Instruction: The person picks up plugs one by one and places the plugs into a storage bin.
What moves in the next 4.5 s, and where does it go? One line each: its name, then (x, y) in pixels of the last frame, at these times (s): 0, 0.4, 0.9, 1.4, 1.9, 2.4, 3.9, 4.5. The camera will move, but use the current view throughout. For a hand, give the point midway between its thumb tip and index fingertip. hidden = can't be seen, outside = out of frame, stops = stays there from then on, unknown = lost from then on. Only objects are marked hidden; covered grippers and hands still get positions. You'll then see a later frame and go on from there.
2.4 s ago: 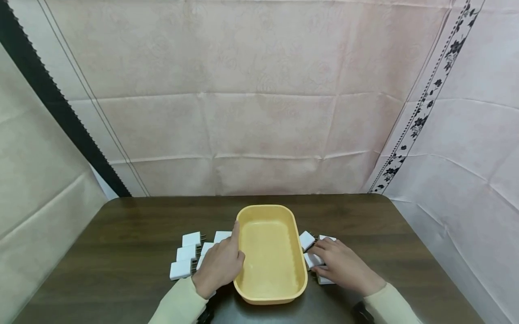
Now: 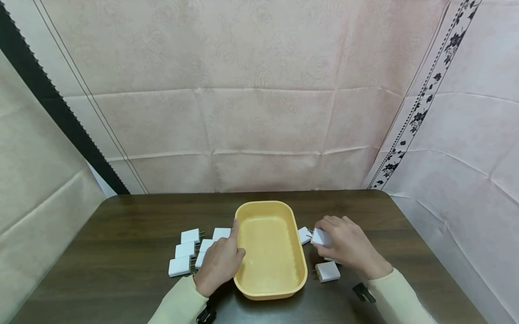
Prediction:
white plug adapter: (322, 238) (309, 241) (292, 252) (285, 259) (282, 263) (282, 268) (283, 276) (284, 278)
right hand: (314, 237) (301, 241) (285, 253) (276, 259) (272, 263) (271, 268) (275, 281) (276, 283)

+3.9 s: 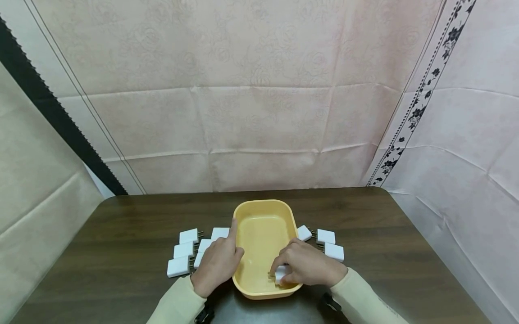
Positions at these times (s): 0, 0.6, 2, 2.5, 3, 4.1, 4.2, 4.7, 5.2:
right hand: (274, 280) (275, 282) (289, 238) (302, 232) (305, 233) (298, 241) (298, 242) (296, 231) (296, 222)

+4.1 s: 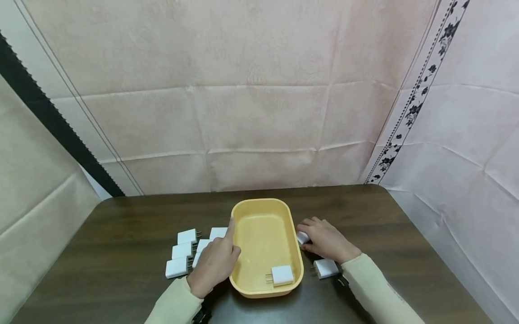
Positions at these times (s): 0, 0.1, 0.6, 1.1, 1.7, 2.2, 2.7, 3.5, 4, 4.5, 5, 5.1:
white plug adapter: (302, 238) (303, 238) (302, 229) (305, 223) (303, 216) (296, 219) (291, 226) (280, 242) (279, 251) (279, 256) stops
right hand: (296, 240) (297, 240) (295, 230) (294, 221) (299, 214) (296, 225) (290, 233) (278, 246) (275, 255) (277, 260) stops

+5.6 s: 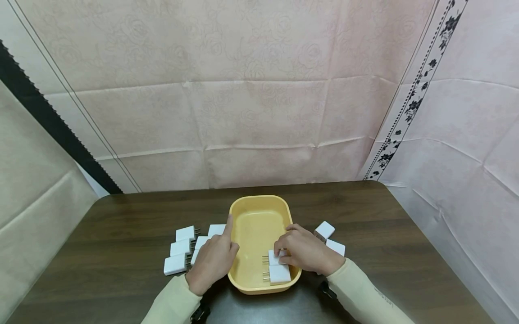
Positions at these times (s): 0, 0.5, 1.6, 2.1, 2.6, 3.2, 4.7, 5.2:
white plug adapter: (324, 230) (324, 230) (324, 230) (324, 230) (323, 231) (322, 231) (309, 216) (303, 215)
right hand: (276, 261) (276, 261) (301, 226) (319, 225) (323, 233) (318, 234) (304, 215) (297, 213)

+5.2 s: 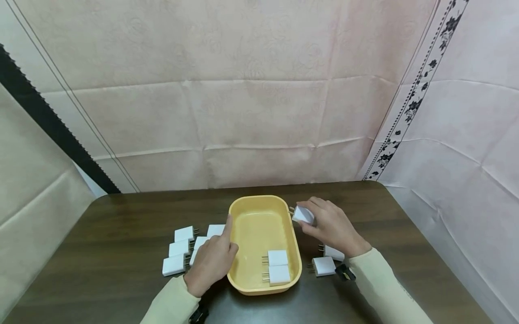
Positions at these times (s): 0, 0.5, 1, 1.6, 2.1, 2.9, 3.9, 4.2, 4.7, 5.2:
white plug adapter: (303, 215) (296, 220) (289, 224) (285, 226) (279, 230) (277, 237) (278, 239) stops
right hand: (297, 214) (288, 218) (282, 223) (278, 226) (271, 230) (271, 239) (272, 240) stops

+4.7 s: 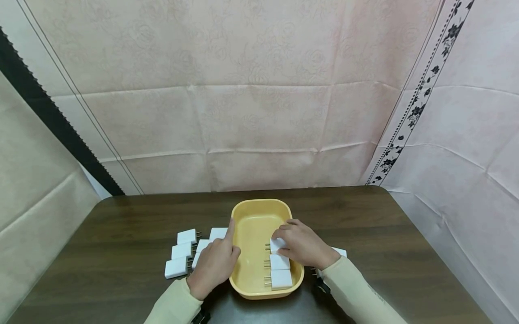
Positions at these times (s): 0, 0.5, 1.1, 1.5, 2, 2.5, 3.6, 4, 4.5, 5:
right hand: (274, 246) (273, 248) (273, 249) (273, 250) (275, 249) (278, 246) (296, 233) (309, 240) (320, 248) (324, 252)

